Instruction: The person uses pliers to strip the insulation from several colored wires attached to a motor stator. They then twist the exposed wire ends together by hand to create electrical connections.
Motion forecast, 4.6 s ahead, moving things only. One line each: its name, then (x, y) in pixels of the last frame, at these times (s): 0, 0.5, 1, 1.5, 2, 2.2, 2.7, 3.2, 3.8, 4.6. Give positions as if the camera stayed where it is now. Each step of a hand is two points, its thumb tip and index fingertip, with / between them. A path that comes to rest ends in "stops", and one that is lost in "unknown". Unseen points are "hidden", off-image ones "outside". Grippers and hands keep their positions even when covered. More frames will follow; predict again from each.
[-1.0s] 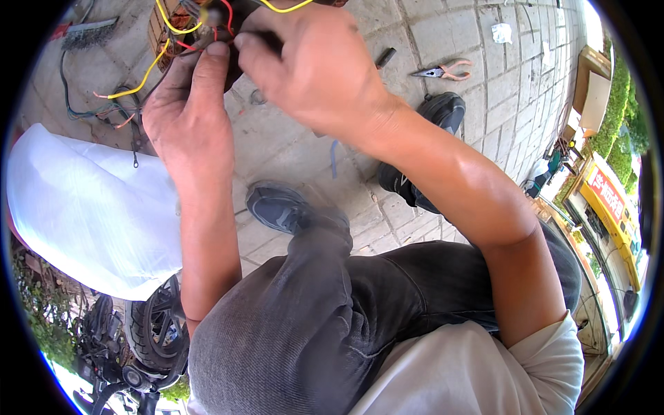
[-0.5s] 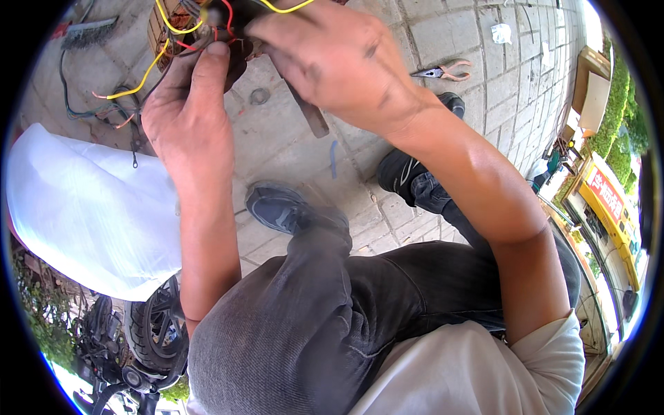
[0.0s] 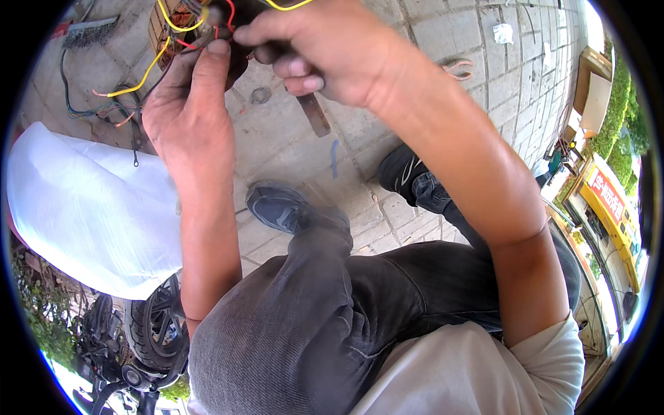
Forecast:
red and dark wires bunched together: (217, 36) (217, 38) (216, 40) (219, 38) (218, 38) (222, 40) (224, 42) (217, 42) (213, 46) (204, 48)
left hand: (217, 44)/(219, 37) (218, 44)/(220, 37) (216, 47)/(216, 38) (220, 45)/(221, 38) (215, 48)/(219, 37) (216, 52)/(220, 37) (245, 45)/(227, 46) (239, 41)/(223, 42) (221, 48)/(208, 42) (213, 46)/(206, 41)
right hand: (243, 37)/(249, 43) (268, 53)/(264, 34) (274, 44)/(268, 41) (268, 53)/(267, 37) (257, 49)/(257, 38) (257, 38)/(259, 33) (282, 44)/(265, 37) (260, 36)/(246, 24) (208, 34)/(231, 31) (216, 33)/(227, 37)

